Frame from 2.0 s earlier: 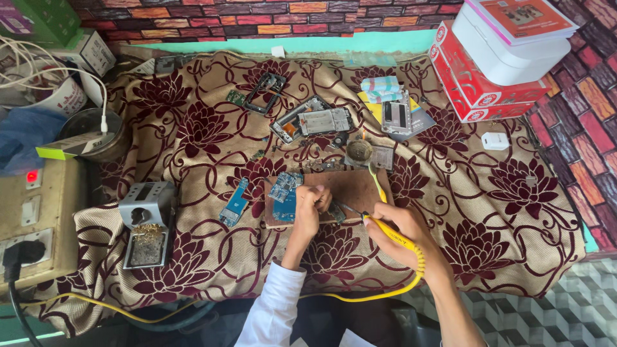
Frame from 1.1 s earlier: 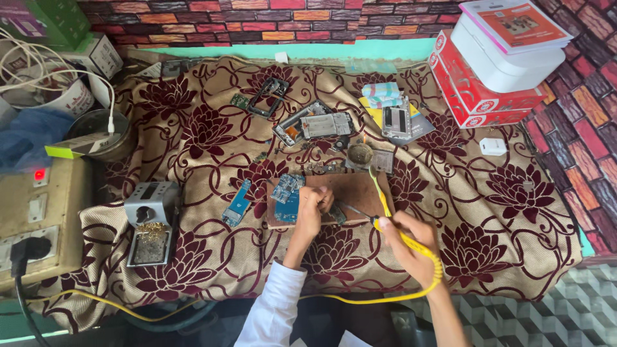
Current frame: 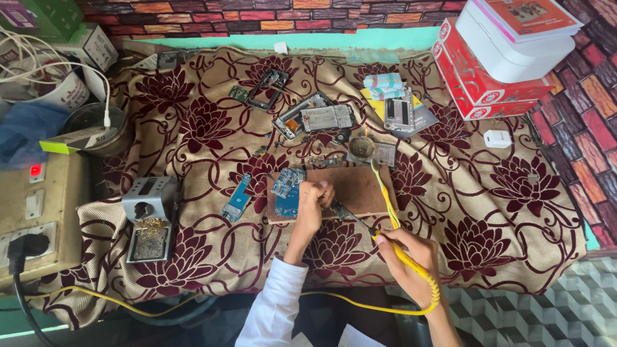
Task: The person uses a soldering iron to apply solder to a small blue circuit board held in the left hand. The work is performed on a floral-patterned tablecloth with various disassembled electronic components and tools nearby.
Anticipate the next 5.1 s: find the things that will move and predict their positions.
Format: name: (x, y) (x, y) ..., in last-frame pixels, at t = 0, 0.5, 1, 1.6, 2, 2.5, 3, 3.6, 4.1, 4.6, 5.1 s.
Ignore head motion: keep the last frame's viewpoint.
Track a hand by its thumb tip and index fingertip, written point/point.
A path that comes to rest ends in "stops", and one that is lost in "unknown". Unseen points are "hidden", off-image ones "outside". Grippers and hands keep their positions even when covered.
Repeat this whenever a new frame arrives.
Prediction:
yellow soldering iron: (389, 244) (387, 245) (383, 222) (376, 210) (379, 210) (382, 209) (385, 205) (383, 206) (398, 214) (391, 209) (385, 203)
right hand: (381, 239)/(382, 235) (379, 236)/(383, 241) (375, 212)/(388, 227) (361, 201)/(374, 211) (367, 201)/(378, 212) (369, 201)/(381, 210) (374, 197)/(383, 208) (374, 197)/(381, 208) (392, 206)/(394, 219) (383, 198)/(391, 214) (375, 196)/(382, 204)

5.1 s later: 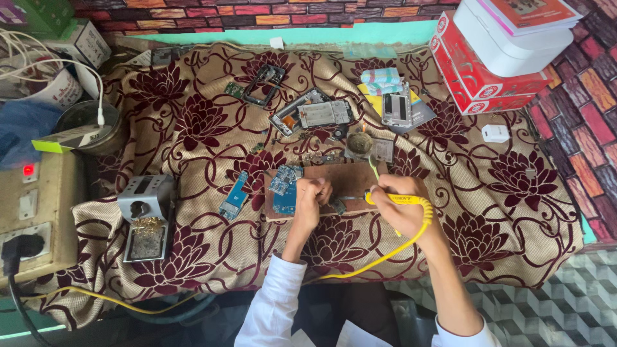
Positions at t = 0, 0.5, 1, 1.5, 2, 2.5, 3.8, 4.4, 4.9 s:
right hand: (374, 192)/(381, 199) (385, 189)/(392, 202) (381, 190)/(385, 202) (377, 194)/(383, 206) (367, 188)/(378, 198) (365, 193)/(379, 200) (384, 195)/(392, 208) (378, 196)/(383, 208) (369, 185)/(378, 196)

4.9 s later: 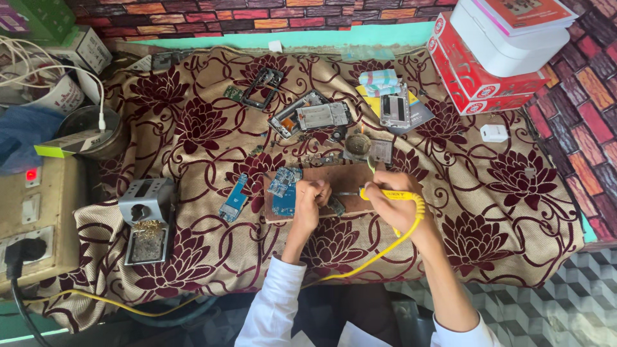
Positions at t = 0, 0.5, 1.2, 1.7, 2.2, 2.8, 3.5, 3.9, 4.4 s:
yellow soldering iron: (379, 194) (371, 194) (377, 193) (380, 198) (377, 199) (376, 193) (372, 196) (373, 190) (390, 211)
left hand: (320, 182)/(312, 201) (319, 182)/(311, 201) (320, 182)/(311, 201) (321, 180)/(318, 201) (322, 170)/(316, 193) stops
right hand: (368, 187)/(376, 197) (356, 190)/(373, 196) (365, 186)/(378, 196) (366, 190)/(381, 198) (363, 194)/(380, 201) (365, 185)/(378, 196) (356, 196)/(372, 197) (361, 181)/(373, 190) (381, 203)/(389, 215)

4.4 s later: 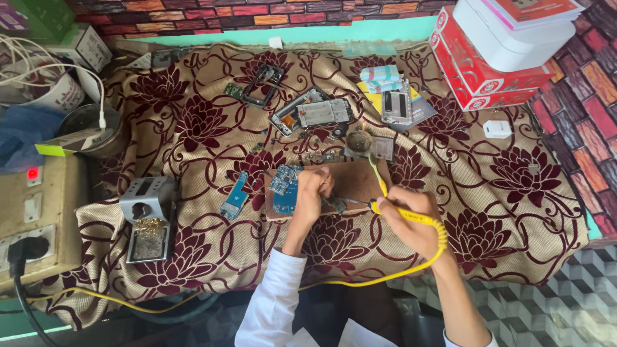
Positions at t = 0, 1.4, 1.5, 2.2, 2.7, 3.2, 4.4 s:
yellow soldering iron: (390, 210) (384, 209) (384, 210) (385, 211) (384, 210) (397, 225) (387, 233)
right hand: (381, 202)/(389, 213) (372, 202)/(384, 213) (371, 206)/(381, 214) (372, 206)/(384, 215) (372, 204)/(383, 214) (389, 215)/(394, 226) (376, 223)/(383, 234)

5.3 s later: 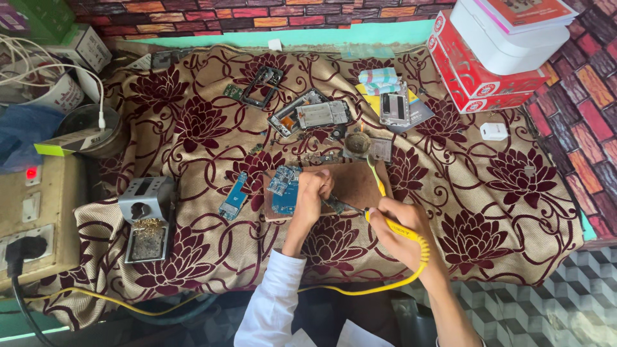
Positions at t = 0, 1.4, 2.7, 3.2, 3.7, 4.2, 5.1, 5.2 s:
yellow soldering iron: (383, 222) (382, 222) (383, 225) (394, 235) (381, 222) (377, 212) (383, 235) (383, 237)
right hand: (372, 212)/(386, 224) (371, 215)/(379, 224) (370, 219)/(379, 227) (386, 230)/(391, 239) (369, 213)/(382, 224) (362, 205)/(377, 215) (374, 225)/(381, 235) (374, 227)/(381, 236)

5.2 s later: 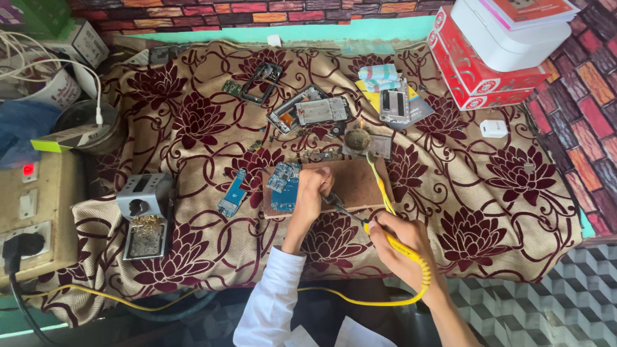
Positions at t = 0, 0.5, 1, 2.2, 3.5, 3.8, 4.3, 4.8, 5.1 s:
yellow soldering iron: (382, 236) (376, 239) (360, 257) (371, 245) (383, 245) (386, 244) (396, 242) (399, 244) (392, 249)
left hand: (325, 169)/(316, 189) (324, 170)/(316, 190) (325, 170)/(318, 191) (324, 169)/(317, 190) (303, 174)/(302, 195) (302, 173)/(302, 193) (305, 196)/(303, 216) (328, 202)/(328, 222) (309, 196)/(311, 215)
right hand: (373, 226)/(380, 235) (365, 227)/(375, 238) (351, 248)/(360, 260) (356, 233)/(370, 244) (374, 235)/(379, 246) (376, 232)/(382, 243) (390, 232)/(391, 238) (393, 234)/(392, 239) (383, 240)/(385, 248)

